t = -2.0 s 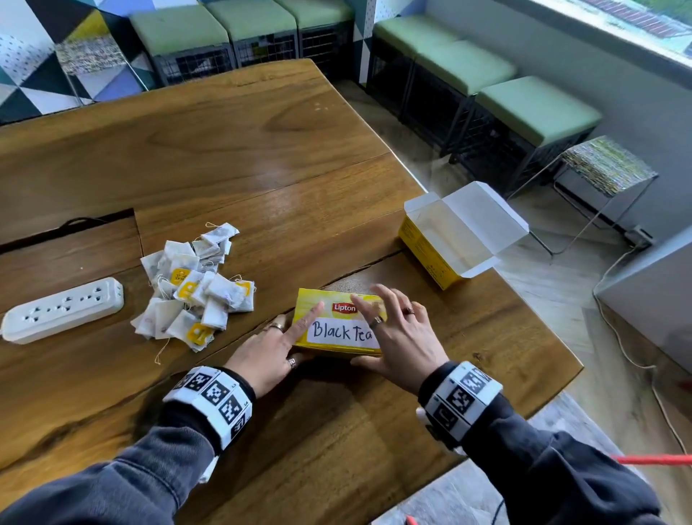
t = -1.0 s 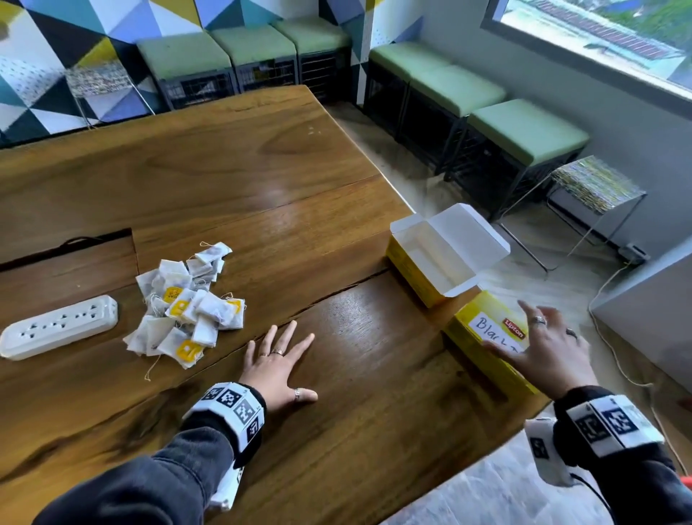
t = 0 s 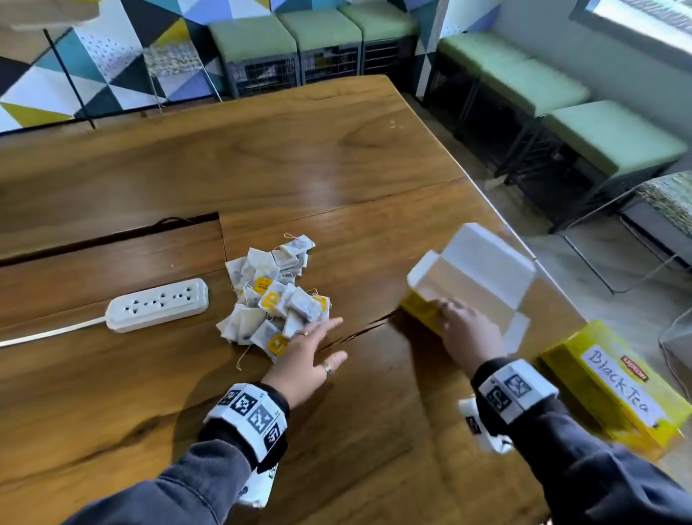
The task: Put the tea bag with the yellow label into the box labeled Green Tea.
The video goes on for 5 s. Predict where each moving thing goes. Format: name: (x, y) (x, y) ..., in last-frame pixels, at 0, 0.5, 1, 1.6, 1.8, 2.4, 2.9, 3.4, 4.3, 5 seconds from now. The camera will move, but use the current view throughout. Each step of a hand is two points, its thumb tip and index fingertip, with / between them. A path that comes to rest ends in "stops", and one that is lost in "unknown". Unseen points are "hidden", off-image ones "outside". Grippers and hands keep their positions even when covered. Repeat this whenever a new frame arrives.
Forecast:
yellow box labeled Green Tea: (463, 298) (377, 341) (386, 358) (399, 347) (417, 335) (423, 335) (418, 337) (424, 338) (425, 336) (429, 333)
first bunch of tea bags: (308, 306) (308, 306) (308, 306) (308, 306) (308, 306) (332, 313) (344, 310) (448, 303) (428, 349) (430, 343)
second bunch of tea bags: (275, 299) (275, 299) (275, 299) (275, 299) (275, 299) (275, 299) (275, 299) (275, 299) (275, 299) (295, 305)
left hand: (345, 351)/(344, 316) (346, 345)/(333, 315) (345, 350)/(347, 324) (346, 328)/(344, 310) (301, 299)/(283, 274) (338, 324)/(334, 282) (352, 323)/(348, 304) (457, 311)/(452, 285) (406, 337)/(420, 315) (301, 315)/(290, 298)
right hand: (445, 319)/(430, 302) (414, 323)/(432, 287) (423, 345)/(420, 347) (445, 315)/(443, 321) (468, 304)/(464, 310) (474, 307)/(471, 312) (473, 309)/(466, 314) (472, 309)/(468, 316) (478, 308)/(475, 317) (486, 303)/(482, 309)

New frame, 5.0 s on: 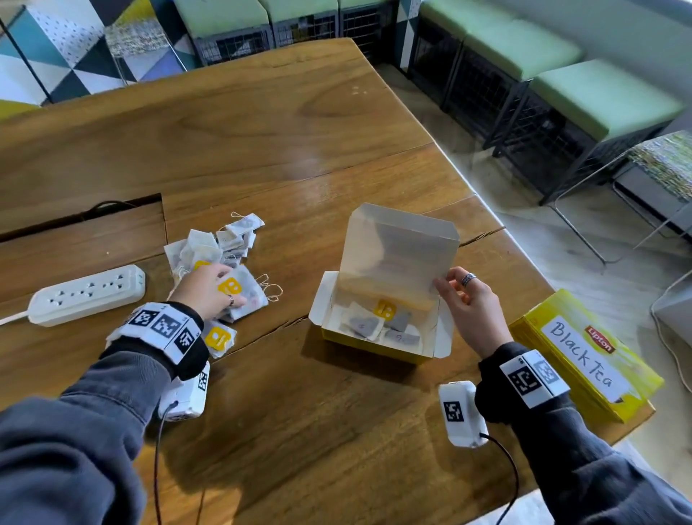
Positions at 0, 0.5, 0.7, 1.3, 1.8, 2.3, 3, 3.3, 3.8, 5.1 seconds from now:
second bunch of tea bags: (240, 289) (253, 295) (254, 295) (249, 286) (390, 297) (382, 309) (387, 324) (410, 343) (403, 324) (397, 318)
left hand: (243, 299)/(233, 282) (257, 309)/(246, 297) (256, 308)/(248, 294) (254, 293)/(256, 284) (379, 296)/(391, 290) (388, 288)/(383, 302) (395, 341)/(380, 312) (414, 358)/(419, 325) (420, 321)/(424, 305) (223, 343)/(210, 335)

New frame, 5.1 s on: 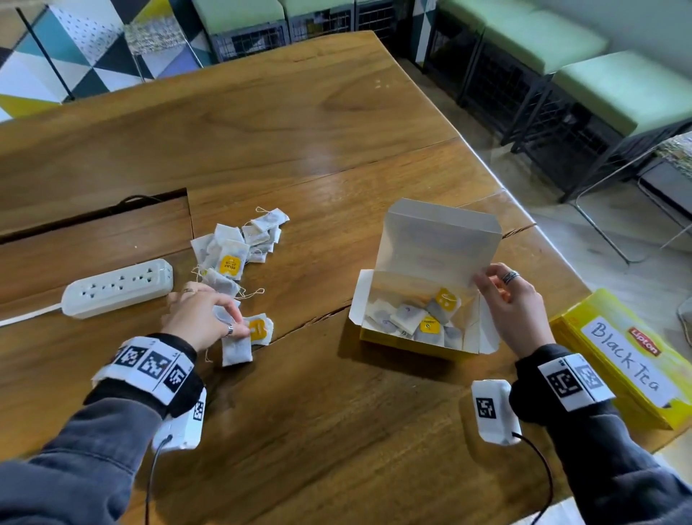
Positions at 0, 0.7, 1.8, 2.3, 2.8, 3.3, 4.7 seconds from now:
third bunch of tea bags: (247, 333) (272, 329) (434, 320) (444, 321) (450, 328) (439, 321) (443, 320)
left hand: (251, 337)/(239, 330) (273, 330)/(281, 311) (395, 294)/(431, 283) (444, 297)/(471, 281) (445, 317)/(473, 295) (449, 295)/(429, 288) (445, 304)/(449, 298)

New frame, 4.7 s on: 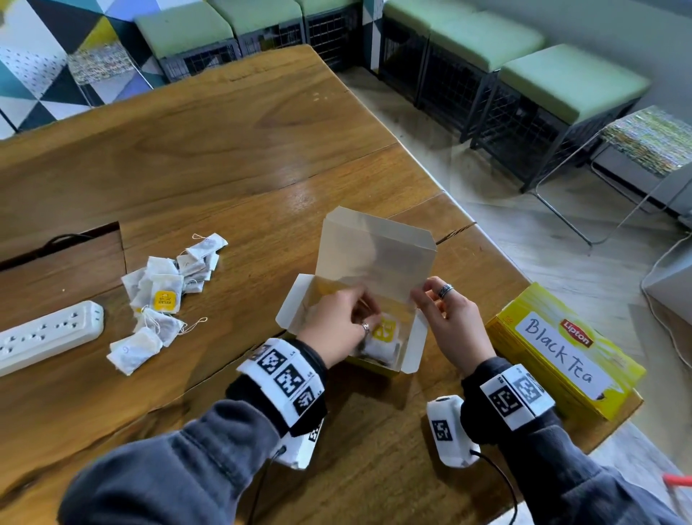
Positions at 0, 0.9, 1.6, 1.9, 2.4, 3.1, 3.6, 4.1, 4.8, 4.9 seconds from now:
fourth bunch of tea bags: (145, 340) (143, 350) (166, 350) (150, 296) (166, 288) (377, 332) (385, 330) (383, 336) (384, 331) (380, 323)
left hand: (380, 318)/(382, 312) (160, 354)/(149, 309) (183, 344)/(181, 332) (168, 283)/(158, 286) (178, 274)/(172, 275) (369, 310)/(365, 292) (389, 326)/(376, 301) (376, 325)/(385, 304) (386, 305)/(385, 310) (374, 308)/(376, 312)

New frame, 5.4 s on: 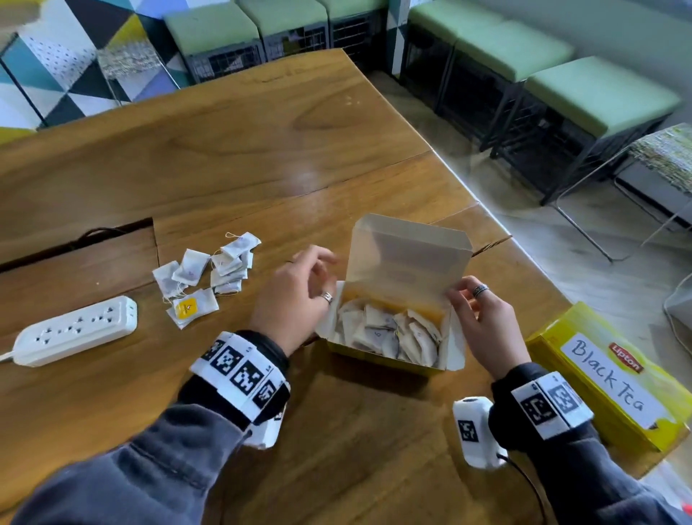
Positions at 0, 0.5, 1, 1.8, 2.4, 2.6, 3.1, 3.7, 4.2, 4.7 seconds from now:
yellow box labeled Green Tea: (391, 320) (393, 315) (394, 313) (405, 313) (395, 312) stops
pair of white tea bags: (181, 272) (189, 269) (205, 225) (392, 315) hidden hidden hidden hidden hidden hidden
tea bag with yellow label: (192, 307) (192, 307) (192, 307) (192, 307) (202, 313) (201, 325) (161, 321) (232, 291) (333, 284) (419, 335)
fifth bunch of tea bags: (236, 252) (236, 252) (236, 252) (236, 252) (236, 252) (231, 255) (243, 265) (369, 258) (412, 329) hidden
small stack of white tea bags: hidden hidden hidden (228, 281) (228, 281) (228, 281) (227, 283) (221, 291) (216, 299) (216, 299)
left hand: (337, 277)/(341, 261) (198, 274)/(183, 264) (207, 222)/(198, 217) (387, 324)/(385, 321) (214, 314)/(205, 285) (210, 325)/(207, 306) (175, 304)/(173, 294) (236, 293)/(245, 271) (336, 287)/(340, 261) (399, 319)/(419, 297)
right hand: (451, 290)/(448, 295) (454, 283)/(451, 289) (453, 283)/(451, 289) (459, 284)/(459, 285) (219, 260)/(228, 251) (218, 260)/(230, 236) (232, 260)/(232, 253) (358, 251)/(355, 238) (409, 309)/(400, 302) (426, 331)/(423, 322)

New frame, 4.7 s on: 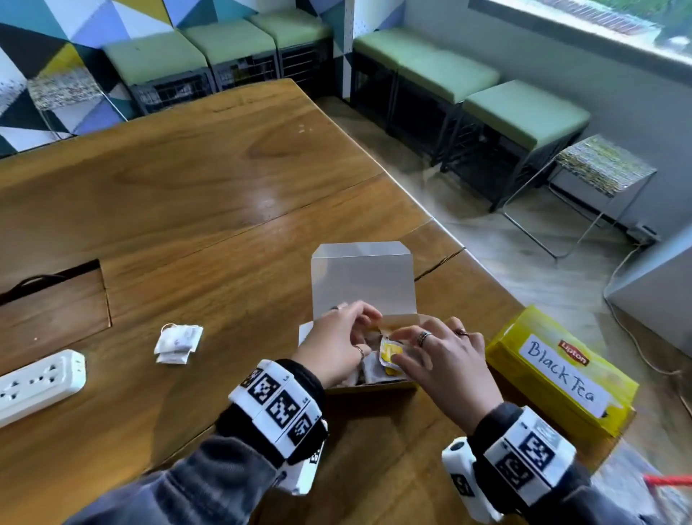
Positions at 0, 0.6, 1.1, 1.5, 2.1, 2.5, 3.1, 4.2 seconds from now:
yellow box labeled Green Tea: (363, 341) (363, 341) (363, 341) (363, 341) (363, 341) (365, 351) (362, 350) (447, 285)
small stack of white tea bags: (177, 342) (180, 341) (275, 296) (356, 342) (350, 347) hidden hidden hidden
left hand: (367, 342)/(385, 318) (191, 342)/(166, 319) (287, 293)/(282, 269) (348, 339)/(347, 304) (326, 347)/(312, 294) (339, 384)/(344, 322) (335, 385)/(335, 320) (303, 452)/(289, 361)
right hand: (393, 352)/(391, 342) (380, 359)/(376, 354) (411, 335)/(421, 304) (420, 334)/(424, 306) (401, 328)/(405, 299) (406, 375)/(386, 332) (389, 385)/(381, 339) (440, 307)/(451, 259)

